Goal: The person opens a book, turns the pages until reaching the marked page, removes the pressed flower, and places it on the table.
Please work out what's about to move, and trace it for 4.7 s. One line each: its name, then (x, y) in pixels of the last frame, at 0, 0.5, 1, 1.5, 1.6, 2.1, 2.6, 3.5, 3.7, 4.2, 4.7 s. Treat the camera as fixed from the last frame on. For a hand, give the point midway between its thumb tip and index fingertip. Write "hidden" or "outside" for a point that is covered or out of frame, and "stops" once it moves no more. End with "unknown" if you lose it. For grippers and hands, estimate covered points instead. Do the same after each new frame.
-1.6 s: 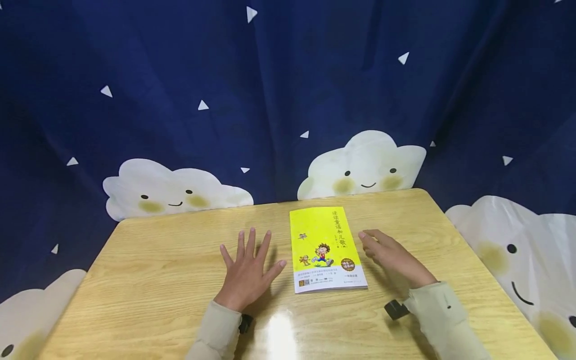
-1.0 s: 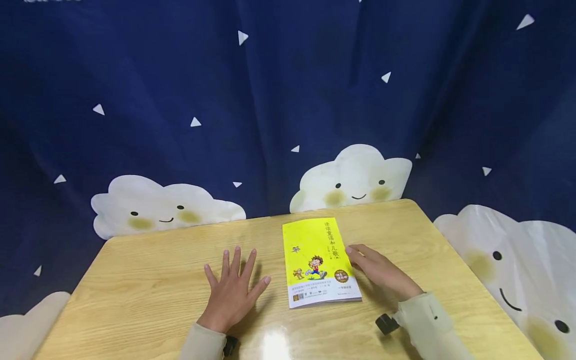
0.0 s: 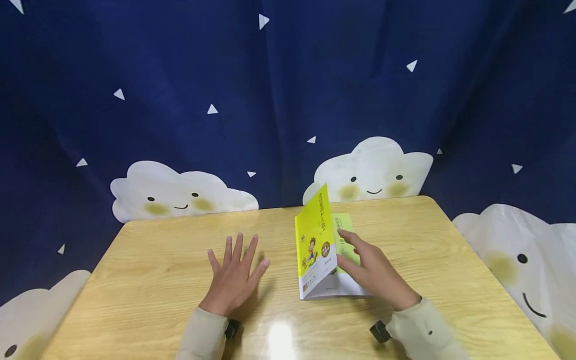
yellow-covered children's book: (328, 250) (307, 251) (299, 254) (302, 254) stops
right hand: (337, 242) (295, 271) (285, 279) (286, 280) (286, 279) (287, 281) (297, 274) (344, 264) stops

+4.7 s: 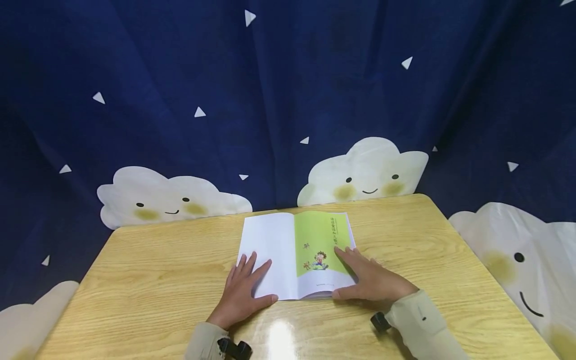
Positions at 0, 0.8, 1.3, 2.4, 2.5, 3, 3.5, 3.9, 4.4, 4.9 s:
right hand: (337, 269) (331, 268) (331, 249) (285, 267) (283, 268) (277, 274) (276, 277) (276, 282) (277, 284) (283, 277)

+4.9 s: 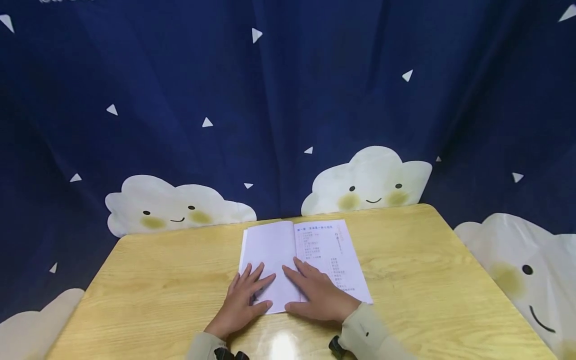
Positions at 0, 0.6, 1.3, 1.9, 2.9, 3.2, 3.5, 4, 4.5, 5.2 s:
right hand: (287, 285) (328, 278) (352, 282) (350, 280) (342, 261) (341, 265) (341, 257) (312, 258) (294, 265) (279, 273)

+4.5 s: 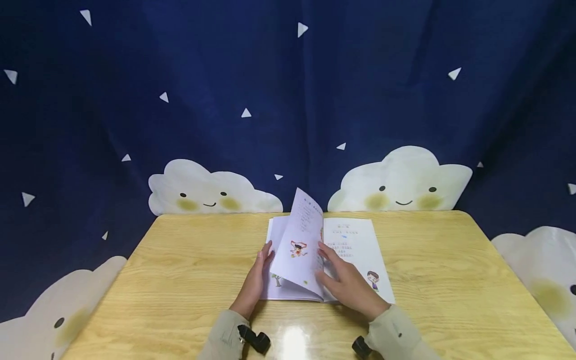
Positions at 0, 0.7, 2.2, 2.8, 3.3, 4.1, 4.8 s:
left hand: (269, 246) (265, 245) (296, 271) (298, 278) stops
right hand: (319, 257) (304, 264) (304, 272) (345, 265) (373, 279) (372, 277) (369, 273)

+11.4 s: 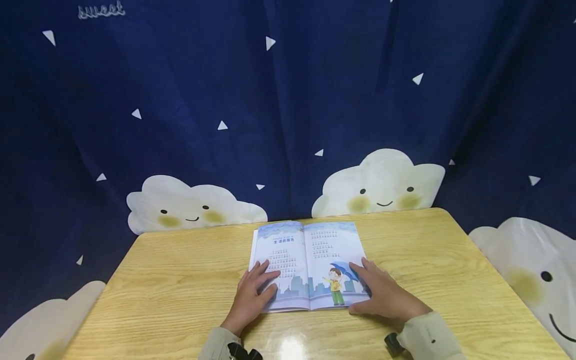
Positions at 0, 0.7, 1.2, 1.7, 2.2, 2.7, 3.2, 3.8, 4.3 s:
left hand: (280, 279) (280, 279) (280, 279) (280, 278) (280, 277) (280, 277) (280, 277) (284, 282) (289, 288)

